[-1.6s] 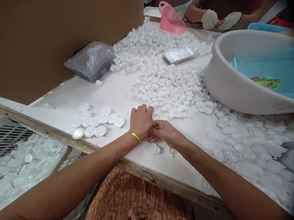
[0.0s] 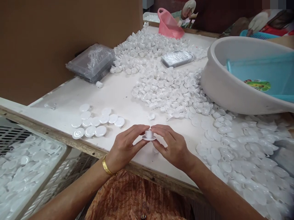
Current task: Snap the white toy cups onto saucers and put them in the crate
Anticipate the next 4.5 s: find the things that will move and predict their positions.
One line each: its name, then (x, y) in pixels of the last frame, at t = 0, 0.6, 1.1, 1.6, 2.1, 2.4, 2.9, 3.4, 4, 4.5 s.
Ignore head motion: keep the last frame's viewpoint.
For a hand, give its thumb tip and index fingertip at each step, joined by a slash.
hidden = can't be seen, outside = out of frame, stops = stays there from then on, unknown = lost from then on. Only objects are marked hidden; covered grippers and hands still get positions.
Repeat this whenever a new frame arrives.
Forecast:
white toy saucer: (149, 138) (152, 152) (152, 154) (143, 133) hidden hidden hidden (108, 137) stops
white toy cup: (149, 133) (152, 147) (151, 149) hidden hidden hidden hidden hidden hidden hidden
white toy cup: (158, 150) (158, 150) (158, 150) (158, 150) (158, 150) (158, 150) (158, 150) (158, 150) (148, 131) (142, 136)
white toy saucer: hidden hidden hidden hidden hidden hidden hidden (198, 157) (165, 134) (148, 132)
left hand: (147, 139)/(152, 129) (149, 154)/(153, 145) (150, 155)/(149, 151) (144, 132)/(132, 142) (150, 113)/(152, 107) (150, 114)/(150, 109) (125, 121)/(123, 117) (157, 149)/(157, 139) (150, 135)/(153, 124) (138, 130)/(143, 126)
right hand: (156, 140)/(150, 131) (158, 154)/(152, 144) (156, 156)/(150, 146) (150, 134)/(148, 130) (150, 139)/(148, 132) (146, 142)/(146, 136) (190, 132)/(186, 126) (199, 157)/(198, 153) (168, 135)/(168, 128) (150, 131)/(151, 129)

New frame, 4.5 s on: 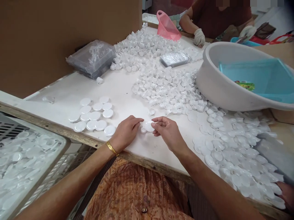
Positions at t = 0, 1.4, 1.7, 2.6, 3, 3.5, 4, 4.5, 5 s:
white toy saucer: (149, 126) hidden (126, 128) (123, 124) stops
white toy saucer: hidden hidden (195, 154) (150, 123) hidden hidden hidden hidden hidden
left hand: (140, 123)/(144, 120) (146, 114)/(147, 107) (128, 110)/(127, 108) (146, 122)/(148, 123) (151, 109)/(150, 112) (152, 114)/(153, 111) (154, 112)/(153, 110) (159, 114)/(159, 115) (152, 115)/(150, 120)
right hand: (151, 123)/(152, 122) (147, 135)/(148, 130) (192, 155)/(190, 150) (152, 123)/(154, 121) (150, 123)/(153, 122) (153, 124)/(153, 122) (131, 133)/(133, 130) (200, 142)/(198, 136) (201, 135)/(199, 138)

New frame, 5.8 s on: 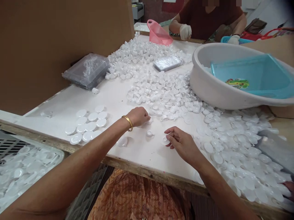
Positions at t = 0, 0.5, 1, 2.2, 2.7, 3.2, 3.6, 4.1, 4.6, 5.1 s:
white toy saucer: (166, 140) (165, 140) (156, 132) (148, 133) (148, 134) hidden hidden hidden hidden hidden
white toy cup: (150, 120) (140, 124) hidden hidden hidden hidden hidden (138, 128) stops
left hand: (148, 118)/(144, 123) (140, 116)/(140, 117) (142, 128)/(143, 124) (146, 129)/(146, 130) (146, 127)/(146, 128) (158, 114)/(165, 106) (160, 117)/(167, 107) (166, 125)/(168, 115) (153, 130)/(153, 126) (127, 128)/(131, 122)
right hand: (168, 136)/(167, 135) (168, 136)/(166, 135) (160, 129)/(159, 126) (154, 139)/(149, 139) (153, 139)/(148, 138) (156, 138)/(155, 135) (155, 137)/(157, 133) (155, 149)/(155, 147) (179, 141)/(178, 136) (195, 139)/(197, 140)

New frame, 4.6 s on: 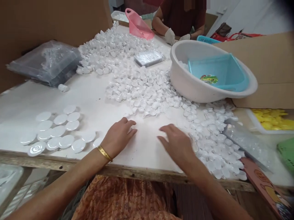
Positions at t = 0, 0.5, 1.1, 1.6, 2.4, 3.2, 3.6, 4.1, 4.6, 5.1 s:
white toy cup: (117, 128) (117, 128) hidden hidden hidden (130, 122) (136, 127) (137, 128) (140, 135) (140, 135)
white toy saucer: hidden (175, 134) (138, 133) hidden hidden (131, 118) hidden hidden hidden hidden
left hand: (133, 129)/(134, 125) (105, 130)/(109, 124) (136, 130)/(137, 131) (141, 118)/(142, 119) (141, 120)/(146, 113) (131, 122)/(132, 116) (135, 130)/(140, 125) (138, 133)/(141, 126) (141, 129)/(145, 122) (137, 121)/(140, 120)
right hand: (159, 138)/(159, 132) (174, 134)/(176, 134) (139, 131)/(142, 131) (138, 133)/(141, 132) (139, 137)/(140, 135) (136, 120)/(134, 115) (143, 125)/(140, 126) (164, 136)/(165, 140) (204, 183)/(205, 191) (178, 132)/(177, 133)

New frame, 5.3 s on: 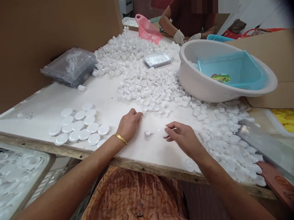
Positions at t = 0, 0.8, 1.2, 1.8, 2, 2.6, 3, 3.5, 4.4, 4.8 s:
white toy saucer: (162, 131) (149, 131) (148, 128) (146, 124) (139, 122) (116, 112) stops
white toy saucer: hidden hidden hidden hidden hidden (190, 126) (164, 128) (145, 132) hidden hidden
left hand: (139, 117)/(143, 114) (144, 120)/(147, 115) (154, 121)/(158, 112) (140, 115)/(138, 115) (127, 133)/(123, 131) (141, 133)/(144, 124) (148, 135)/(154, 129) (140, 133)/(144, 128) (149, 123)/(151, 120) (150, 123)/(151, 120)
right hand: (167, 129)/(165, 131) (150, 130)/(152, 130) (153, 131)/(153, 130) (147, 124)/(148, 122) unknown

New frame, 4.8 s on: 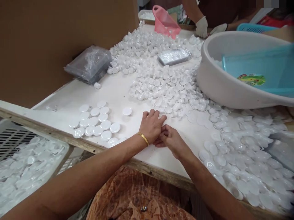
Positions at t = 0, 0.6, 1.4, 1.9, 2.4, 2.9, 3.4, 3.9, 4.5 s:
bunch of white cups on saucers: hidden hidden (99, 128) (65, 125) outside hidden hidden hidden hidden
small bunch of white cups on saucers: hidden hidden hidden hidden (92, 117) (95, 119) (99, 122) (95, 129) outside
left hand: (161, 125)/(162, 122) (87, 110)/(87, 103) (95, 114)/(96, 109) (60, 111)/(67, 107) unknown
right hand: (157, 134)/(159, 133) (142, 151)/(143, 129) (98, 138)/(96, 118) (57, 132)/(48, 112) outside (67, 129)/(65, 109) (106, 135)/(102, 109) (105, 135)/(102, 118) outside

